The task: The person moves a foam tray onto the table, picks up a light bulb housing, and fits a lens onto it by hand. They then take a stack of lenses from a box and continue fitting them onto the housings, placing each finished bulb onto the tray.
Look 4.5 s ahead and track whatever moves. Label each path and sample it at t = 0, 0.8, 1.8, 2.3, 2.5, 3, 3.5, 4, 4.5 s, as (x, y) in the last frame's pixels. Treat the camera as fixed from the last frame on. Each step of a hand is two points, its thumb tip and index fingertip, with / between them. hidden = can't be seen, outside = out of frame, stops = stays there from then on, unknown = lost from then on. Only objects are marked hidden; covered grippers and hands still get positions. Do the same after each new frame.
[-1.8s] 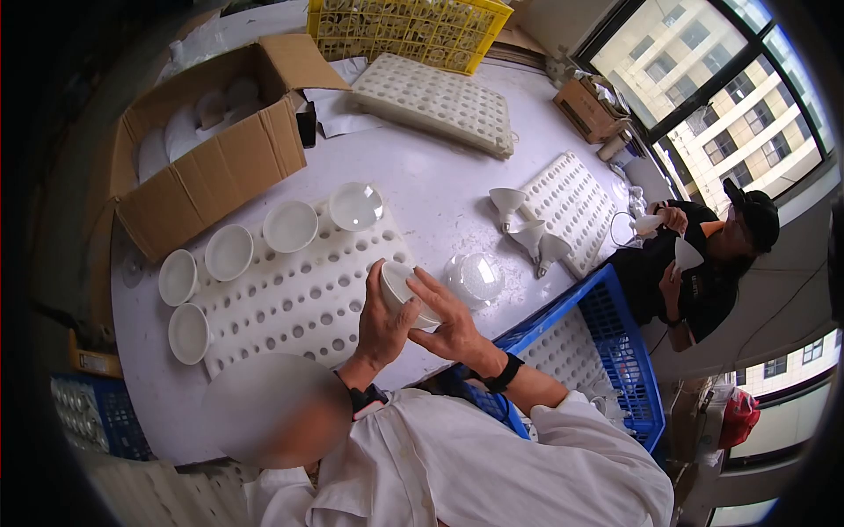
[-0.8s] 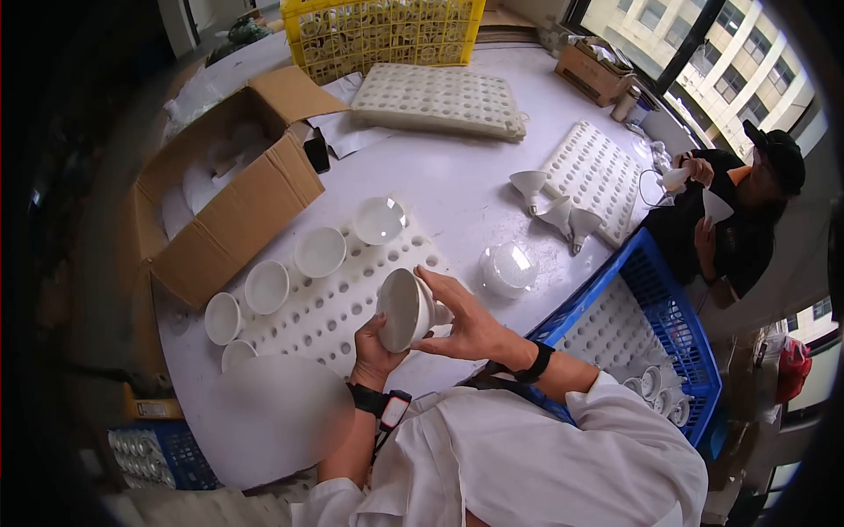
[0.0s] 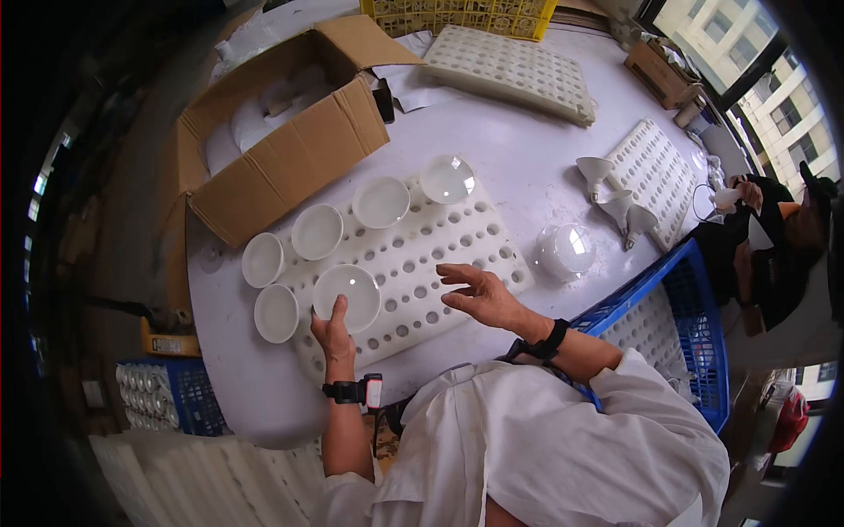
white bulb with lens: (347, 299) (338, 285) stops
white bulb housing: (640, 221) (642, 222) (515, 257) (462, 286) (458, 285) (503, 283) stops
clear round lens: (566, 250) (566, 250) (566, 250) (563, 248) (558, 248) (529, 265) (510, 278) stops
left hand: (341, 296)/(329, 286) (352, 326)/(351, 325) (523, 293)/(514, 266) (471, 315)/(465, 297) (467, 314)/(460, 296) (483, 307)/(475, 288) (481, 309)/(474, 292) (499, 314)/(491, 295) (511, 284)/(487, 254)
right hand: (444, 299)/(439, 267) (630, 240)/(632, 247) (509, 316)/(500, 305) (559, 265)/(578, 225) (561, 263)/(578, 223) (545, 296)/(536, 237) (527, 311)/(513, 249) (513, 320)/(508, 252) (508, 317)/(507, 259)

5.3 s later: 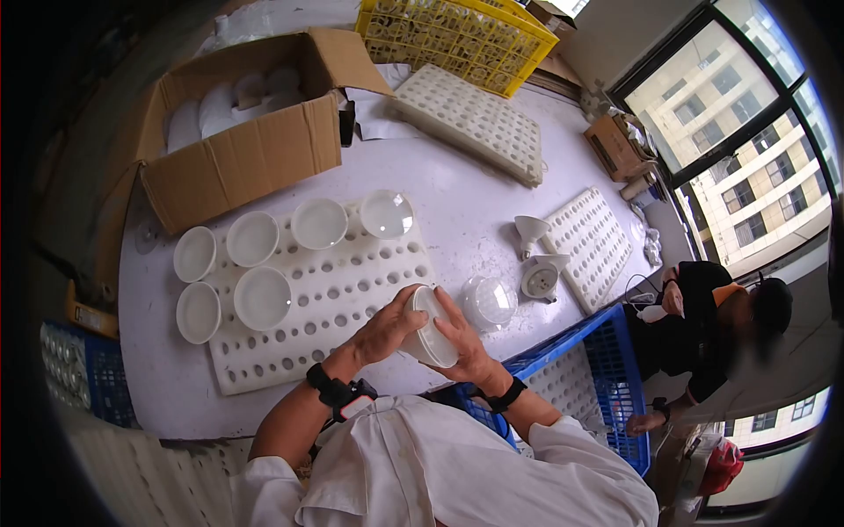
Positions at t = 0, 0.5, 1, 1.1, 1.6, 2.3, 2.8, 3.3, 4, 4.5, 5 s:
white bulb housing: (427, 327) (421, 315) (412, 313) (408, 315) (417, 311) (419, 311) (416, 313) (410, 322) (375, 305) (393, 312) (388, 356)
clear round lens: (435, 325) (429, 313) (416, 312) (412, 307) (419, 306) (420, 307) (417, 310) (409, 321) (359, 304) (396, 314) (388, 356)
left hand: (423, 312)/(429, 289) (438, 340)/(404, 271) (413, 322)/(388, 271) (396, 303)/(393, 276) (428, 321)/(395, 280) (413, 315)/(387, 273) (405, 326)/(383, 271) (392, 333)/(380, 272) (318, 300)/(353, 283) (376, 321)/(357, 282) (377, 347)/(365, 326)
right hand: (423, 360)/(433, 318) (418, 354)/(427, 301) (407, 350)/(417, 299) (406, 344)/(411, 291) (409, 346)/(414, 293) (404, 342)/(414, 294) (400, 340)/(407, 301) (400, 345)/(402, 316) (380, 340)/(397, 273) (390, 325)/(382, 279) (388, 363)/(373, 331)

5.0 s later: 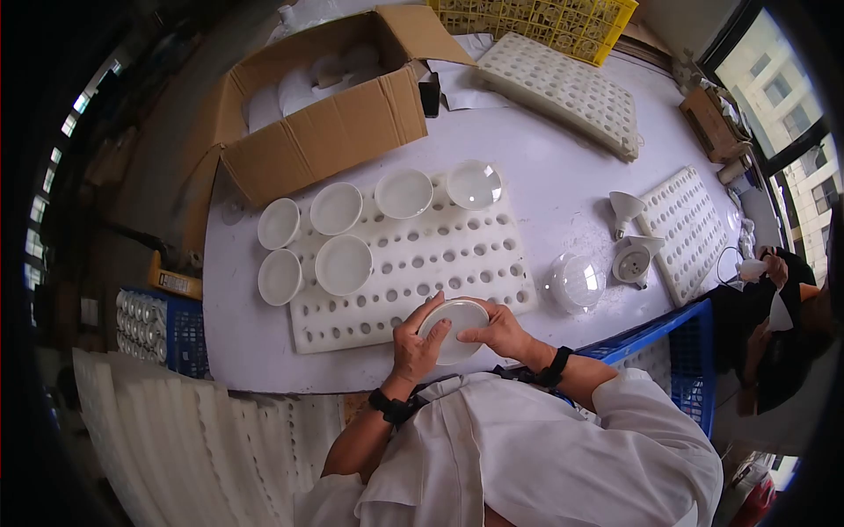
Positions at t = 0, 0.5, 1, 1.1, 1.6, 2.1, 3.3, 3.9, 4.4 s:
white bulb housing: (454, 331) (426, 262) (422, 259) (424, 258) (421, 257) (418, 250) (412, 246) stops
clear round lens: (454, 331) (426, 262) (422, 259) (424, 258) (421, 257) (418, 250) (412, 246) stops
white bulb housing: (632, 263) (632, 263) (632, 263) (632, 263) (632, 263) (632, 263) hidden (415, 260) (443, 263)
left hand: (449, 320)/(440, 298) (407, 254)/(402, 248) (403, 253)/(402, 247) (405, 254)/(403, 246) (408, 256)/(401, 250) (415, 250)/(404, 241) (431, 371)/(416, 360) (408, 384)/(359, 350) (395, 363)/(384, 341)
right hand: (459, 337)/(449, 303) (432, 255)/(430, 242) (422, 253)/(418, 243) (427, 253)/(423, 247) (426, 246)/(427, 240) (431, 246)/(437, 240) (535, 277)/(535, 259) (412, 370)/(410, 360) (533, 271)/(528, 255)

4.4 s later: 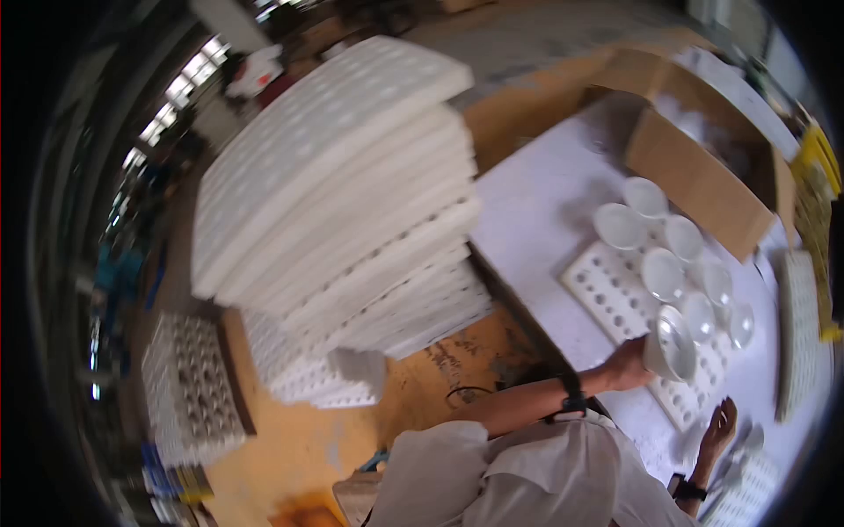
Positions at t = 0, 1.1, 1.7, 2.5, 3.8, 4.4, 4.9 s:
white bulb housing: (669, 345) (616, 364) (628, 357) (636, 359) (644, 359) (638, 348) (646, 348)
clear round lens: hidden (707, 444) (696, 384) (698, 369) (696, 366) (692, 351) (692, 350)
left hand: (658, 368)/(667, 349) (649, 397)/(652, 386) (662, 382)/(671, 353) (667, 380)/(674, 354) (700, 383)/(699, 336) (695, 330)/(696, 338) (700, 377)/(693, 331)
right hand: (720, 410)/(727, 398) (697, 455)/(730, 439) (678, 420)/(719, 359) (676, 412)/(714, 346) (670, 389)/(718, 347) (680, 385)/(711, 344) (674, 380)/(703, 350)

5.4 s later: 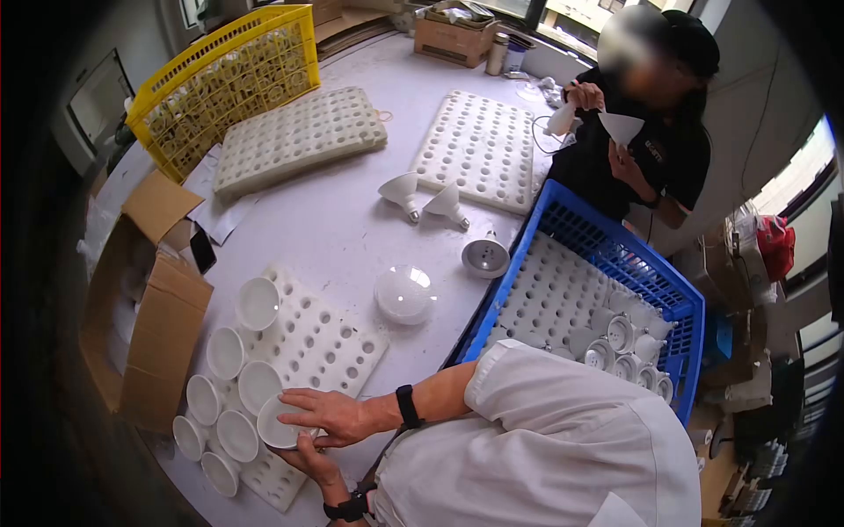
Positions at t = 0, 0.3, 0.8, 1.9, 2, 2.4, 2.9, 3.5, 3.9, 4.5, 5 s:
white bulb housing: (283, 423) (309, 386) (373, 379) (348, 419) (345, 418) (345, 403) (348, 374) (297, 337) (295, 337) (273, 328) (273, 328)
clear round lens: (281, 422) (309, 386) (373, 379) (348, 419) (345, 418) (345, 403) (348, 374) (297, 337) (295, 337) (273, 328) (273, 328)
left hand: (299, 436)/(269, 418) (305, 401)/(293, 380) (373, 394)/(335, 356) (355, 421)/(321, 403) (351, 420)/(317, 403) (351, 406)/(322, 387) (344, 375)/(323, 362) (323, 404)/(330, 397) (347, 408)/(340, 405) (345, 416)/(337, 399) (326, 403)/(315, 389)
right hand: (315, 443)/(281, 417) (346, 418)/(314, 385) (380, 384)/(364, 348) (349, 415)/(330, 393) (345, 415)/(328, 394) (345, 400)/(330, 381) (343, 367)/(339, 348) (290, 329)/(300, 314) (306, 324)/(317, 303) (493, 229)/(487, 215) (474, 237)/(477, 230)

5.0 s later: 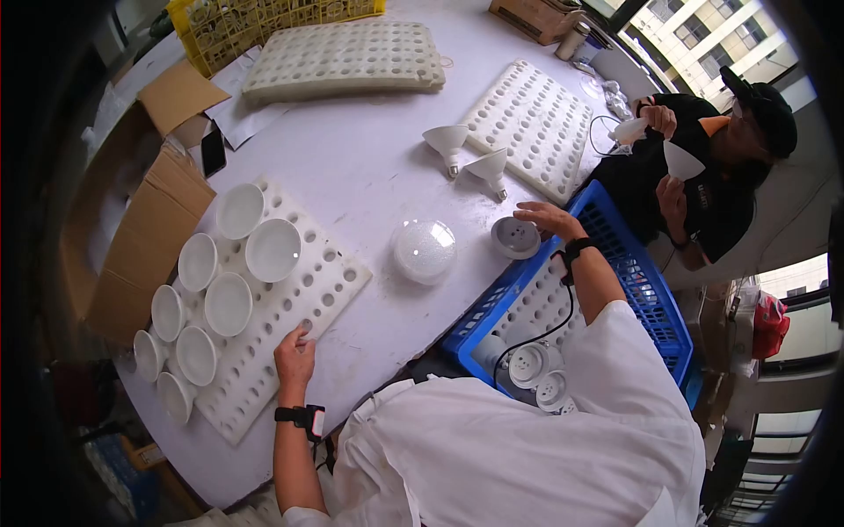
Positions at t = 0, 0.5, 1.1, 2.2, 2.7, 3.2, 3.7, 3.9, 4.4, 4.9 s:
white bulb housing: (516, 236) (487, 235) (341, 363) (294, 381) (285, 401) (272, 408) (269, 411) (276, 408) (286, 404) (293, 400)
clear round lens: (423, 249) (423, 249) (423, 249) (361, 291) (279, 399) (271, 398) (279, 395) (286, 392) (296, 394) (298, 395)
left hand: (310, 346)/(302, 328) (315, 368)/(306, 354) (368, 385)/(342, 343) (315, 402)/(289, 380) (305, 419)/(268, 394) (300, 429)/(267, 398) (308, 428)/(232, 396) (313, 421)/(239, 393) (296, 428)/(246, 386) (273, 416)/(264, 375)
right hand: (514, 213)/(516, 207) (489, 217)/(487, 218) (346, 328)/(326, 338) (361, 341)/(333, 264) (318, 443)/(240, 394) (302, 440)/(233, 397) (294, 435)/(242, 387) (299, 432)/(253, 380) (318, 421)/(255, 396) (328, 406)/(259, 414)

